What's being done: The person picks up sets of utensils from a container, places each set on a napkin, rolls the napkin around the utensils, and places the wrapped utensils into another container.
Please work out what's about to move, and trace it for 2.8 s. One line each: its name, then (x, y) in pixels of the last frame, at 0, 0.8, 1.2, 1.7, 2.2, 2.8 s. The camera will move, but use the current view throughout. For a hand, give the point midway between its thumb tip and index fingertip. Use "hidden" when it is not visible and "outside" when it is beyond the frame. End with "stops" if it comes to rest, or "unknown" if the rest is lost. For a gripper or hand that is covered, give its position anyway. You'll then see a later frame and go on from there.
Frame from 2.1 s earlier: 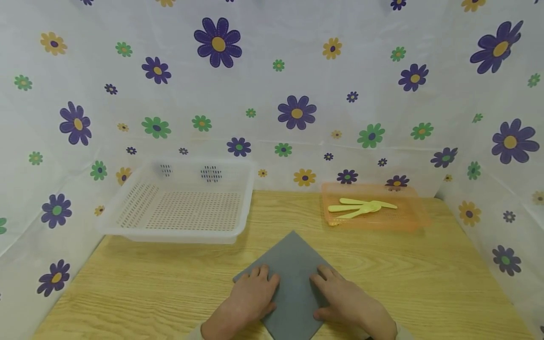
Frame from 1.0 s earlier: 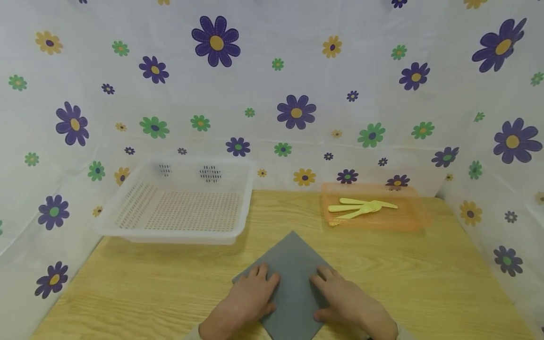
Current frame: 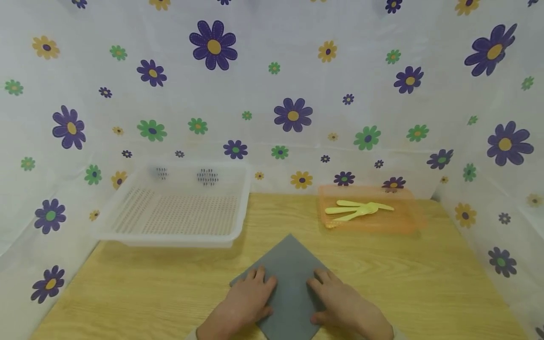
right hand: (299, 293) (299, 292) (300, 292) (303, 285) (310, 256) (328, 226)

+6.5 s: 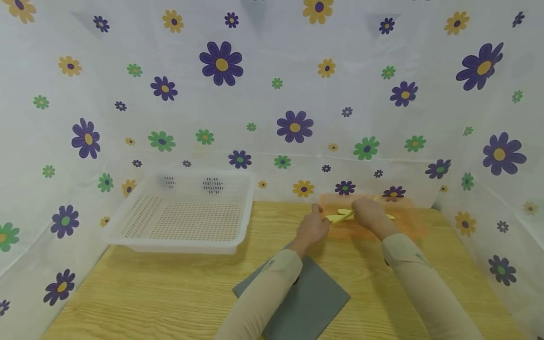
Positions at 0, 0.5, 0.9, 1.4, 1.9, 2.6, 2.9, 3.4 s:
yellow plastic fork: (355, 213) (363, 203) (359, 199) (346, 201) (335, 207) (314, 222) (307, 232) (299, 249)
left hand: (313, 212) (312, 213) (312, 215) (313, 219) (310, 225) (293, 238) (284, 241) (267, 255)
right hand: (342, 212) (343, 201) (341, 194) (328, 198) (317, 205) (297, 217) (290, 229) (283, 248)

